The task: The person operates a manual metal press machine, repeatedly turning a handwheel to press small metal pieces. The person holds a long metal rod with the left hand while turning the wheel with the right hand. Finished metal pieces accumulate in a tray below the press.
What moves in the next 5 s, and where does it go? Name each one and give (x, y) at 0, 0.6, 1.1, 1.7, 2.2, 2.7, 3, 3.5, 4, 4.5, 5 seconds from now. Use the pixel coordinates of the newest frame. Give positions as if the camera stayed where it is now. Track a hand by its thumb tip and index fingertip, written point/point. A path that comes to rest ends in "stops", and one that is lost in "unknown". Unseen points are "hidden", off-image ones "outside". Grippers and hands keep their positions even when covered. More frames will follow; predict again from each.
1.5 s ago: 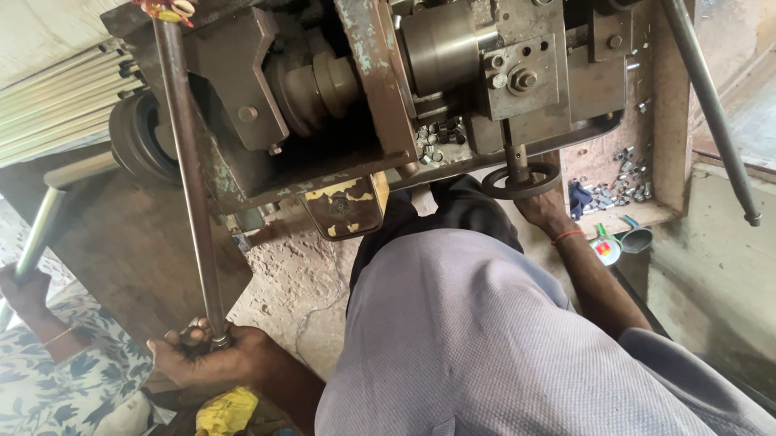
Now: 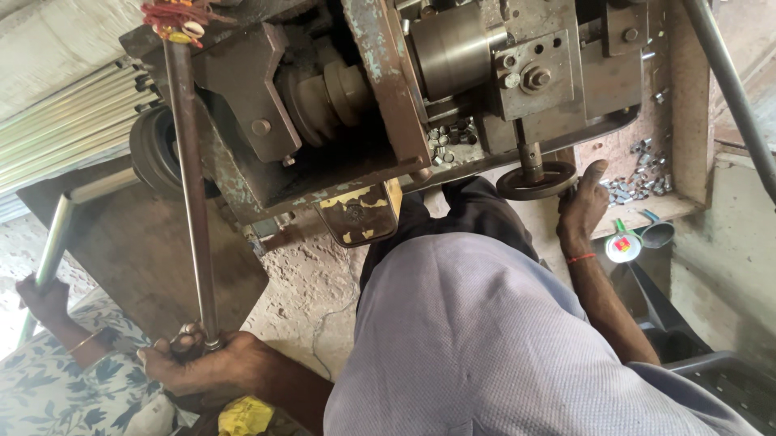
left hand: (139, 356)/(161, 341) (141, 353)/(160, 340) (161, 357)/(170, 342) (144, 358)/(163, 346) (142, 364)/(164, 349) (145, 359)/(165, 345) stops
right hand: (606, 165)/(572, 200) (492, 199)/(492, 195) (514, 193)/(508, 184) (555, 191)/(547, 189) (587, 166)/(554, 174) (601, 163)/(567, 200) (560, 178)/(545, 206) (535, 214)/(529, 215) (497, 194)/(504, 193) (517, 199)/(512, 206) (603, 162)/(567, 200)

